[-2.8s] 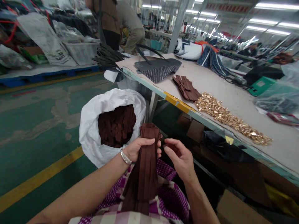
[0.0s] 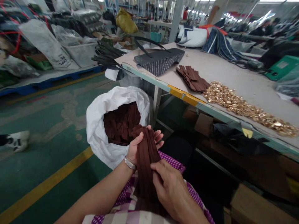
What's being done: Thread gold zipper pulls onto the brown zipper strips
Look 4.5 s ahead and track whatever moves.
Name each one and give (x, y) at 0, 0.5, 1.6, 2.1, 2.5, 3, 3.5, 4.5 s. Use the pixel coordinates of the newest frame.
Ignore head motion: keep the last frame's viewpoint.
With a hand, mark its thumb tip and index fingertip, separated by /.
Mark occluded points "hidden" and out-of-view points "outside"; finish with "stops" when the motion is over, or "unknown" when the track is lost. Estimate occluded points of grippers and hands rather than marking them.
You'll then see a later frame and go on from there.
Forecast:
bundle of brown zipper strips: (148, 161) (146, 161) (145, 165) (150, 163) (143, 163) (145, 162) (153, 164) (156, 166)
left hand: (144, 132)/(150, 128) (141, 131)/(148, 125) (143, 132)/(149, 127) (143, 132)/(149, 127) (144, 133)/(151, 128) (142, 132)/(149, 126) (154, 134)/(159, 133) (160, 134)/(166, 136)
right hand: (156, 173)/(147, 169) (155, 172)/(154, 161) (156, 168)/(151, 157) (158, 167)/(154, 170) (139, 182)/(134, 184) (167, 170)/(170, 178) (169, 153)/(170, 159) (152, 131)/(151, 118)

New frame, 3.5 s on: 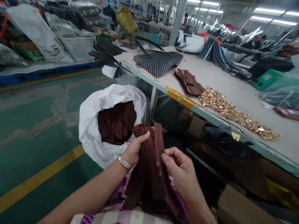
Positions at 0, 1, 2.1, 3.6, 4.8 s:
bundle of brown zipper strips: (148, 163) (150, 165) (158, 164) (165, 159) (166, 163)
left hand: (150, 133)/(155, 133) (156, 134)/(161, 136) (170, 164)/(171, 155) (170, 176)/(179, 152) (174, 176)/(176, 145)
right hand: (164, 153)/(165, 159) (149, 131)/(148, 118) (160, 187)/(154, 176) (181, 149)/(176, 145) (175, 158)/(170, 157)

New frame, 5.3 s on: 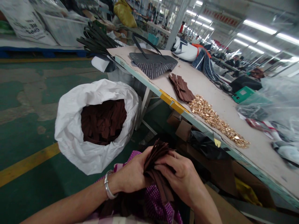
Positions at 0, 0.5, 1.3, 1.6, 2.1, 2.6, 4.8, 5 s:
bundle of brown zipper strips: (154, 168) (153, 169) (151, 172) (150, 169) (150, 173) (145, 164) hidden (175, 170)
left hand: (159, 182)/(166, 152) (158, 183)/(164, 151) (159, 186)/(166, 160) (157, 184)/(164, 157) (154, 186)/(163, 161) (154, 181)/(162, 155) unknown
right hand: (158, 167)/(153, 168) (166, 171)/(160, 173) (164, 168)/(159, 170) (161, 169)/(158, 166) (165, 167)/(162, 169) (184, 169)/(186, 139) unknown

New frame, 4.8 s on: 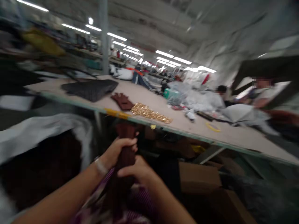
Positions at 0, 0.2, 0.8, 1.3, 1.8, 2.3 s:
bundle of brown zipper strips: hidden (123, 164) (139, 161) (136, 185) (130, 188) (124, 195)

